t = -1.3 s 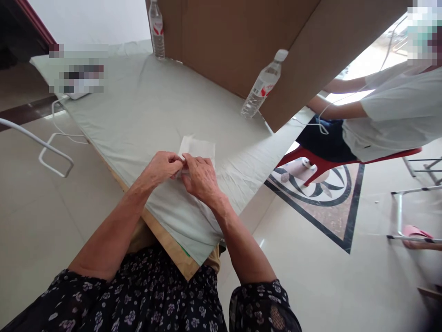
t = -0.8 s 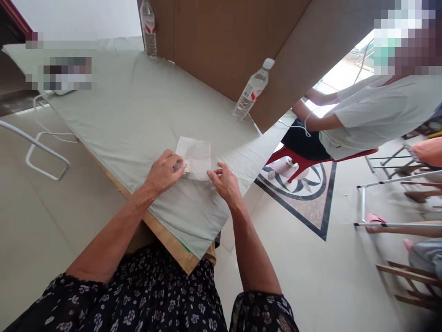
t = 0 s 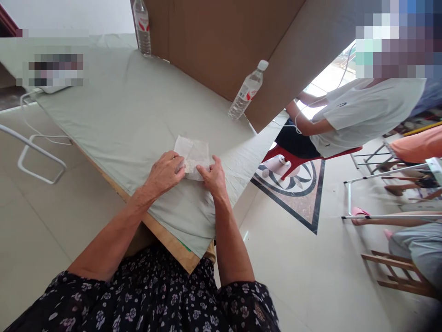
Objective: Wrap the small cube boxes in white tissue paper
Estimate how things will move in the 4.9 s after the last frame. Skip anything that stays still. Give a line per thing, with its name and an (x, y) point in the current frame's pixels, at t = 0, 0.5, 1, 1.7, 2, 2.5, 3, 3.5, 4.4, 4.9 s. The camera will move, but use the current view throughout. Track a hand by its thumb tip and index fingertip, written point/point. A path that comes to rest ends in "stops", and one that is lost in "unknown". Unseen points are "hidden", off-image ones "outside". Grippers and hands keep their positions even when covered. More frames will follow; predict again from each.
white tissue paper: (193, 157) (188, 153) (187, 150) (188, 156) (187, 154) (185, 153) (184, 172) (179, 168) stops
small cube box with red logo: (186, 166) hidden hidden hidden hidden hidden (182, 173) stops
left hand: (181, 166)/(184, 166) (182, 167)/(184, 168) (181, 170)/(184, 153) (182, 167)/(181, 152) (182, 168)/(186, 152) (182, 168)/(181, 157) (181, 171)/(180, 164) (181, 177)/(181, 163) (183, 166)/(181, 153) (180, 159)/(181, 153)
right hand: (197, 165)/(209, 154) (188, 162)/(195, 146) (190, 168)/(182, 152) (197, 157)/(203, 152) (183, 150)/(188, 148) (182, 148)/(184, 148) (183, 174)/(178, 168) (181, 166)/(180, 167) (186, 158)/(185, 161) (182, 159)/(181, 160)

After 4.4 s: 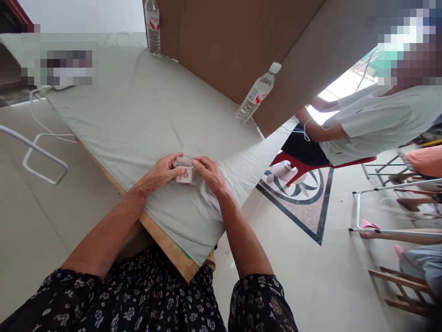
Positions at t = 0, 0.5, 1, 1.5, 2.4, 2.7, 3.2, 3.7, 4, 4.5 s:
left hand: (187, 169)/(185, 155) (183, 162)/(185, 155) (178, 160)/(182, 155) (169, 170)/(165, 154) (159, 246)/(166, 234) (157, 248)/(164, 238) (169, 182)/(169, 162) (176, 179)/(174, 151) stops
right hand: (190, 161)/(188, 164) (186, 161)/(185, 163) (185, 205)/(183, 200) (194, 203)/(193, 196) (178, 182)/(182, 148) (179, 182)/(182, 153) (176, 179)/(185, 155) (177, 179)/(184, 157) (176, 180)/(183, 157) (184, 173)/(181, 171)

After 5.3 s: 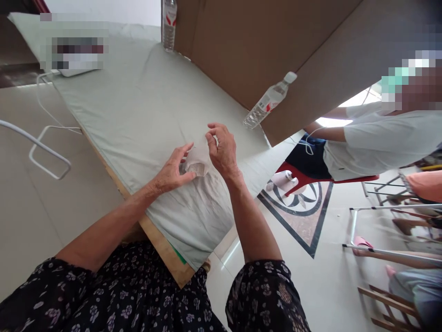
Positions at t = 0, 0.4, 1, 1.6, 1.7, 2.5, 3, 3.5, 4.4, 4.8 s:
white tissue paper: (199, 157) (198, 159) (196, 158) (196, 155) (198, 158) (190, 166) stops
small cube box with red logo: (195, 169) (194, 170) (192, 171) (191, 167) (191, 167) (191, 167) (240, 166) (242, 164) stops
right hand: (205, 132)/(201, 134) (205, 111)/(203, 119) (200, 157)/(202, 160) (220, 154)/(222, 149) (222, 152)/(221, 148) (197, 185)/(194, 183) (237, 166)/(245, 156) (191, 177)/(194, 161) (203, 184)/(206, 171) (204, 183)/(206, 171)

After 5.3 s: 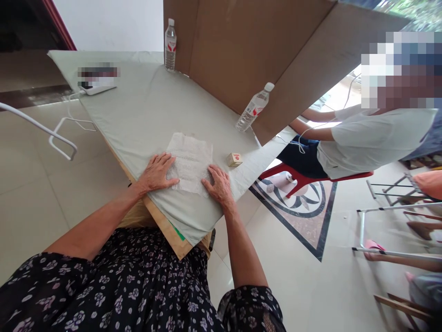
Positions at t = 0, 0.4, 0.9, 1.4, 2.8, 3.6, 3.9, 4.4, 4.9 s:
white tissue paper: (189, 162) (189, 162) (189, 162) (189, 162) (191, 153) (191, 156) (190, 154) (184, 153) (194, 149)
small cube box with red logo: (235, 160) (235, 160) (235, 161) (197, 158) (190, 162) (189, 167) hidden hidden hidden
left hand: (176, 179)/(175, 159) (175, 179)/(173, 158) (175, 180)/(175, 158) (176, 182)/(175, 157) (181, 167)/(183, 160) (189, 164)/(184, 165) (179, 162)/(177, 158) (168, 162)/(158, 156) (180, 160)/(178, 162)
right hand: (202, 179)/(205, 169) (205, 178)/(206, 172) (228, 161)/(243, 156) (198, 165)/(199, 151) (197, 164)/(198, 168) (206, 165)/(201, 163) (188, 171)/(185, 167) (183, 169)/(184, 168) (184, 167)/(181, 153)

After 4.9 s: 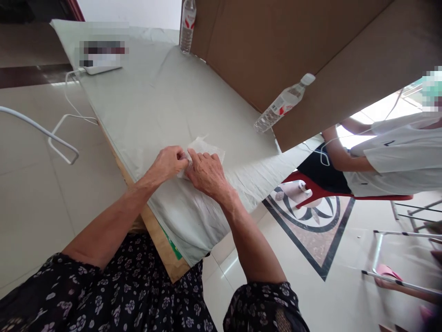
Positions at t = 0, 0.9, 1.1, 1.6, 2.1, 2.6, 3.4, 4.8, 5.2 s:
white tissue paper: (202, 149) (205, 161) (206, 162) (203, 152) (203, 152) (204, 153) (203, 156) (191, 173) (191, 173)
left hand: (184, 162)/(181, 164) (193, 172)/(196, 168) (194, 173)/(195, 170) (196, 173)/(199, 169) (197, 173)/(198, 157) (197, 174)/(199, 156) (196, 176)/(201, 171) (193, 179)/(198, 166) (193, 181)/(199, 167)
right hand: (188, 170)/(187, 153) (210, 173)/(225, 164) (209, 171)/(224, 160) (198, 169)/(203, 154) (202, 175)/(197, 153) (204, 177)/(198, 154) (200, 154)/(206, 159) (199, 168)/(197, 175) (202, 175)/(202, 170)

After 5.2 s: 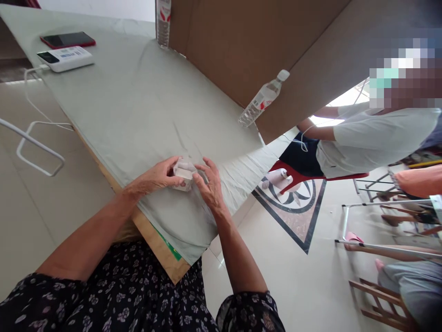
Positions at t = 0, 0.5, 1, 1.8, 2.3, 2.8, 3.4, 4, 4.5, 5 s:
white tissue paper: (183, 172) (183, 173) (185, 172) (183, 172) (181, 172) (176, 173) (184, 172) (180, 174) (184, 163) (183, 164)
small cube box with red logo: (182, 178) (181, 179) (182, 179) (181, 177) (181, 176) (182, 174) (182, 173) (180, 174) (184, 163) (184, 164)
left hand: (186, 181)/(190, 166) (184, 182)/(187, 157) (185, 179)/(186, 156) (184, 175)/(184, 154) (184, 169)/(183, 153) (178, 166)/(177, 151) (182, 170)/(182, 151) (167, 169)/(165, 151) (180, 173)/(180, 143) (173, 161)/(170, 144)
right hand: (194, 173)/(193, 168) (190, 172)/(187, 170) (188, 177)/(197, 153) (188, 158)/(191, 149) (187, 166)/(185, 157) (181, 182)/(172, 170) (179, 179)/(183, 158) (200, 179)/(205, 166) (182, 174)/(189, 150) (194, 166)/(195, 159)

